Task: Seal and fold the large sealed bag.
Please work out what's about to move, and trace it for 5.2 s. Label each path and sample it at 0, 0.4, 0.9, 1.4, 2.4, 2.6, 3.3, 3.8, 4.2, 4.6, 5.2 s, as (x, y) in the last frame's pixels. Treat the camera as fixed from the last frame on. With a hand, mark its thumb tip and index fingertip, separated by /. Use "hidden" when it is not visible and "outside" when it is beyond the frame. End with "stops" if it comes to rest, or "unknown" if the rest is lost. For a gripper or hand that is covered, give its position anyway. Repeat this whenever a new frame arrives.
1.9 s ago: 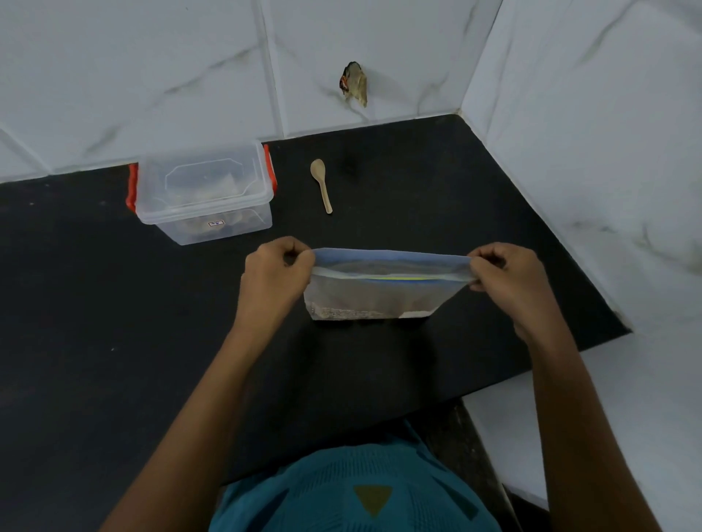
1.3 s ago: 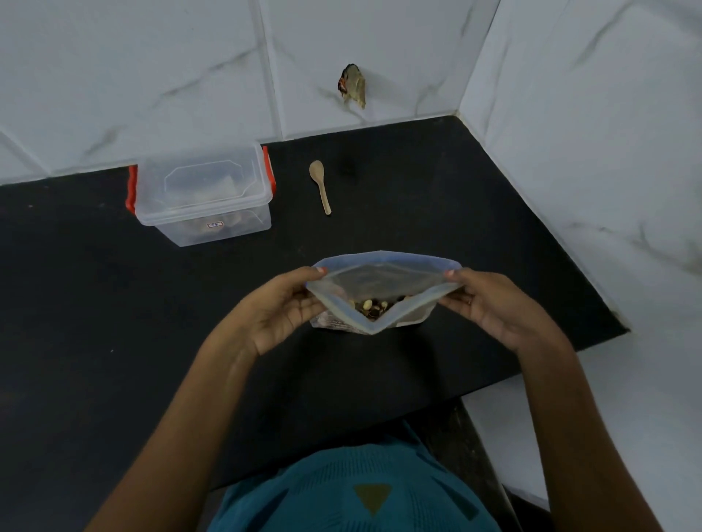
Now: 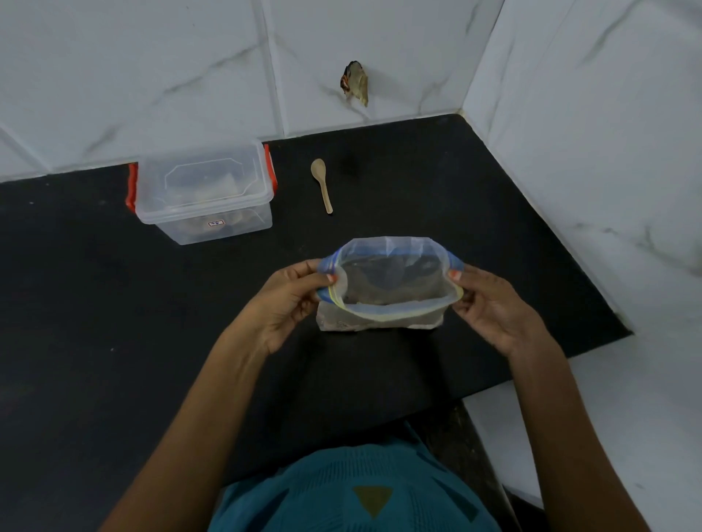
clear zip bag with blue seal: (386, 290) (391, 295) (386, 289) (386, 288) (380, 275) (377, 274) (375, 275) (380, 273) (384, 273) stops
left hand: (335, 278)/(343, 267) (317, 268)/(330, 253) (311, 246)/(324, 242) (303, 244)/(317, 239) (298, 232)/(311, 228) (297, 237)/(313, 227) (466, 239)/(460, 206) (466, 230)/(466, 224) (467, 242)/(470, 232) stops
right hand: (441, 274)/(437, 265) (477, 284)/(470, 274) (471, 259)/(462, 255) (481, 258)/(475, 254) (467, 238)/(465, 240) (466, 236)/(465, 234) (467, 252)/(475, 232) (462, 264)/(463, 260) (477, 251)/(480, 235) (479, 254)/(477, 242) (480, 251)/(481, 235)

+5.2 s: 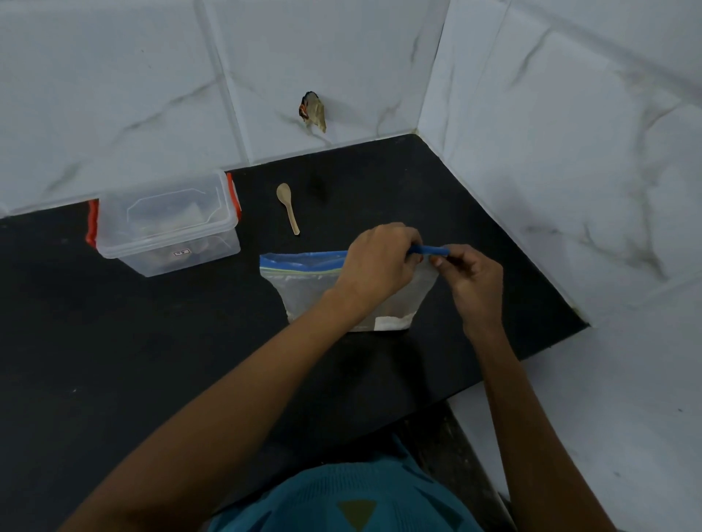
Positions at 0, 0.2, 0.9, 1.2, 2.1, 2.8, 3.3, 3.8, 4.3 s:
clear zip bag with blue seal: (350, 291) (351, 287) (352, 288) (355, 289) stops
left hand: (419, 248)/(420, 239) (416, 244)/(419, 235) (388, 249)/(387, 244) (396, 253)/(394, 246) (371, 260)/(367, 238) (347, 256)/(347, 239) (318, 253)/(318, 243) (308, 269)/(305, 248) (303, 262)/(299, 265)
right hand: (434, 259)/(433, 244) (432, 259)/(434, 239) (427, 260)/(426, 241) (411, 265)/(408, 254) (398, 252)/(390, 243) (365, 254)/(362, 251) (355, 254)/(351, 231) (340, 257)/(336, 253) (321, 266)/(308, 250)

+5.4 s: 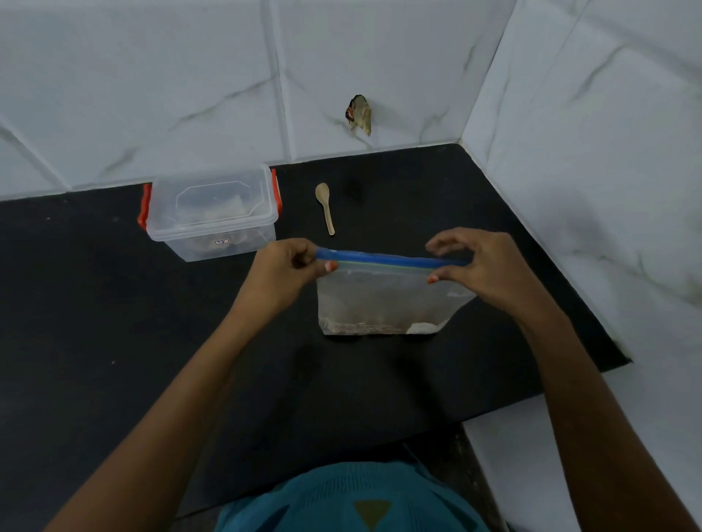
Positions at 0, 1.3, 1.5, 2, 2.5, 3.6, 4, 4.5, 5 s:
clear zip bag with blue seal: (391, 293) (393, 290) (393, 290) (393, 299) (392, 297) (389, 303) (387, 306) (388, 311) (389, 312)
left hand: (332, 261)/(329, 259) (328, 249)/(324, 242) (328, 260)/(334, 239) (323, 262)/(329, 257) (322, 264)/(337, 259) (341, 300)/(342, 274) (338, 295)/(342, 278) (371, 304)/(379, 265) (382, 295)/(385, 288)
right hand: (427, 276)/(423, 242) (476, 261)/(480, 243) (471, 275)/(477, 245) (478, 275)/(471, 263) (473, 279)/(468, 261) (446, 302)/(444, 280) (444, 298)/(439, 285) (454, 298)/(444, 289) (411, 299)/(401, 283)

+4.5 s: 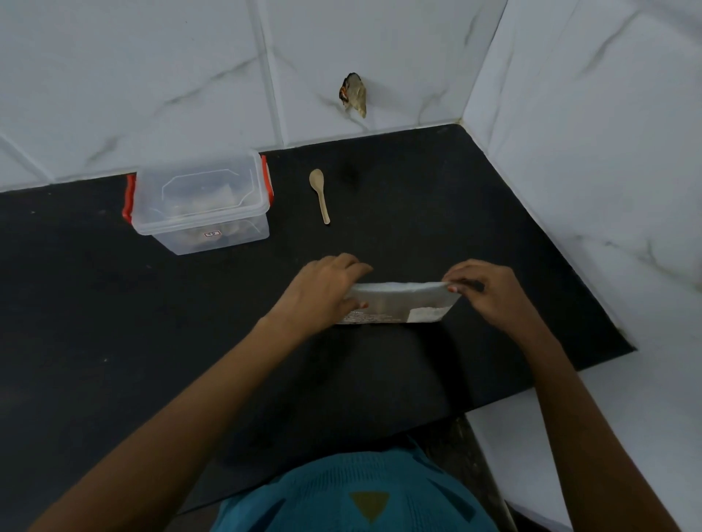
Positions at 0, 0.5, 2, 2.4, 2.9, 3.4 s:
clear zip bag with blue seal: (385, 304) (386, 305) (383, 321) (381, 320) (380, 327) (382, 252)
left hand: (366, 297)/(375, 256) (378, 288)/(381, 280) (356, 299)/(356, 295) (353, 301)/(348, 297) (333, 309)/(322, 320) (345, 228)/(331, 225)
right hand: (453, 289)/(442, 280) (408, 291)/(397, 274) (405, 306)/(400, 303) (403, 306)/(399, 308) (415, 316)/(416, 316) (417, 257)/(418, 262)

